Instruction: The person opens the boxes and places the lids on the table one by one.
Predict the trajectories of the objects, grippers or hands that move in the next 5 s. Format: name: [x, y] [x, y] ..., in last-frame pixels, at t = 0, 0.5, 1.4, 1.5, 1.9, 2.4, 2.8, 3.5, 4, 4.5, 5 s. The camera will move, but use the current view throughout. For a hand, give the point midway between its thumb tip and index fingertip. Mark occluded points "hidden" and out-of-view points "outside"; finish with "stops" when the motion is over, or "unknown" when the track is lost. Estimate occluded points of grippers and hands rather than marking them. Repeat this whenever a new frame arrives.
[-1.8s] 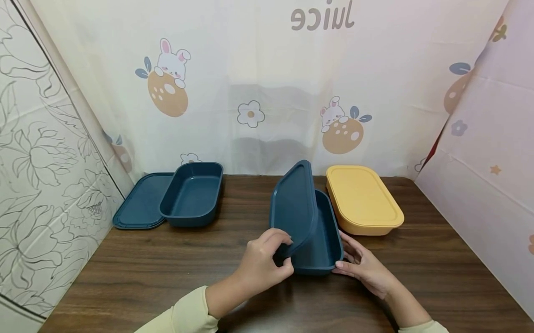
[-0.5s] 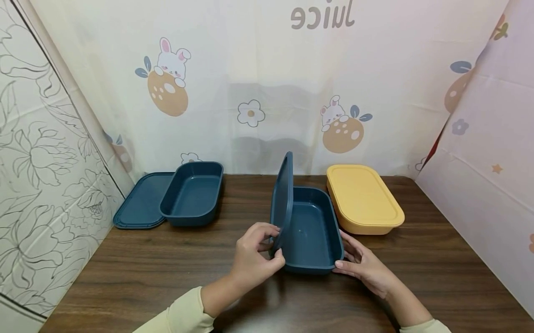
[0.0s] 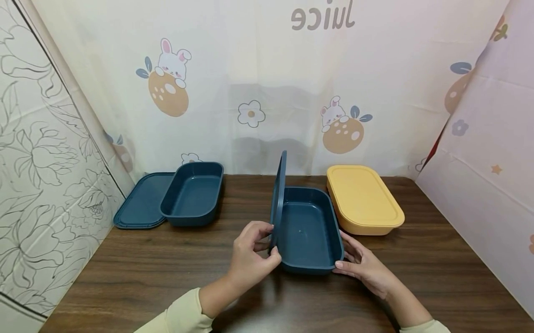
dark blue plastic lid: [278, 201] [273, 200] [265, 198] [264, 198] [261, 198] [258, 198] [255, 198] [251, 200] stops
left hand: [282, 242] [279, 236] [270, 231] [268, 230] [265, 229] [261, 228] [258, 225] [254, 221] [253, 221] [250, 222] [248, 222]

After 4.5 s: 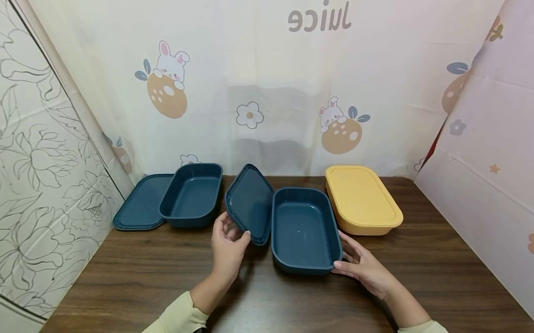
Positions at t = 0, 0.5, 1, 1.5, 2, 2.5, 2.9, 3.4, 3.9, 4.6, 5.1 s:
left hand: [249, 222] [247, 222] [246, 222] [245, 225] [245, 227] [240, 226] [232, 227] [232, 230] [232, 233] [255, 239] [255, 240]

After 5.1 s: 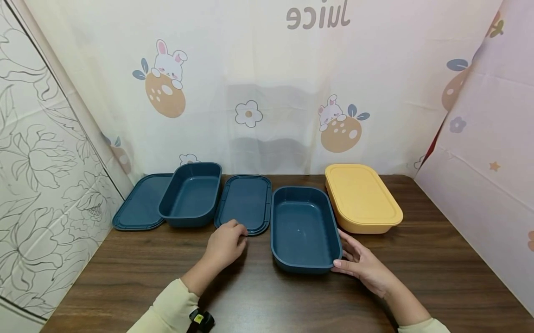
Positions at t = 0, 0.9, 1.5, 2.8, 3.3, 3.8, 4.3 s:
left hand: [254, 239] [252, 236] [251, 235] [267, 236] [283, 241] [285, 240] [284, 235]

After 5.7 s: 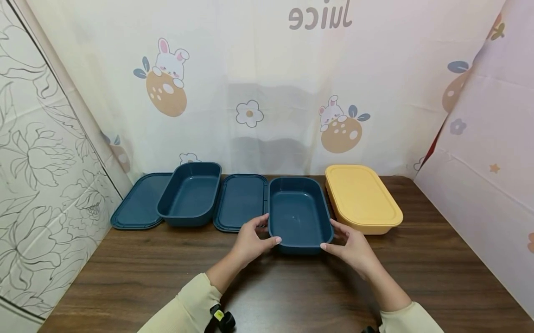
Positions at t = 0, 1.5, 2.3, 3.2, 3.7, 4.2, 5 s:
dark blue plastic box: [299, 216] [297, 207] [295, 203] [294, 199] stops
left hand: [282, 226] [280, 217] [280, 211] [279, 207] stops
right hand: [334, 232] [331, 221] [329, 216] [327, 210] stops

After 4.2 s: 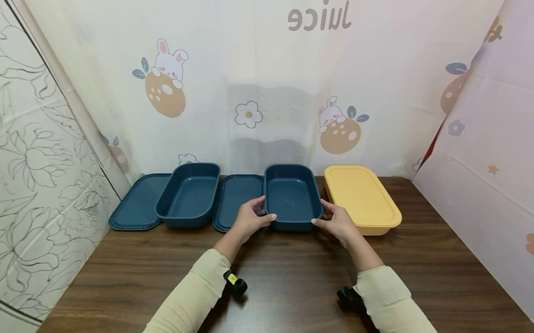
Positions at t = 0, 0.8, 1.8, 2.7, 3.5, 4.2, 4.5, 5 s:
left hand: [278, 206] [276, 208] [279, 227] [301, 239] [318, 244] [334, 244] [338, 243] [345, 236]
right hand: [326, 209] [327, 210] [333, 224] [354, 229] [369, 229] [389, 229] [396, 229] [406, 224]

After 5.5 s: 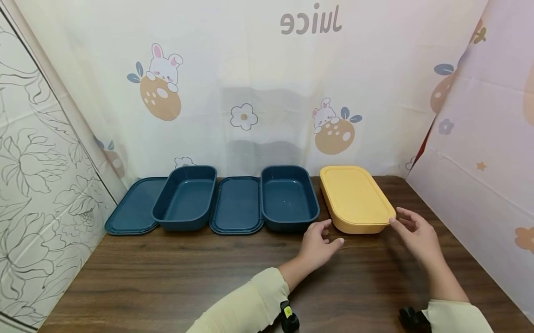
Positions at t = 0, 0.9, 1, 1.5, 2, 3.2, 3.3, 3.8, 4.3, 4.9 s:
yellow lidded box: [357, 199] [357, 198] [356, 198] [357, 197] [359, 201] [363, 208] [363, 209] [363, 211] [363, 215] [363, 218]
left hand: [346, 231] [348, 214] [348, 213] [350, 211] [352, 215] [355, 224] [355, 225] [356, 228] [355, 232] [355, 237]
right hand: [405, 214] [403, 208] [403, 208] [402, 209] [403, 211] [407, 223] [408, 224] [409, 227] [409, 231] [410, 234]

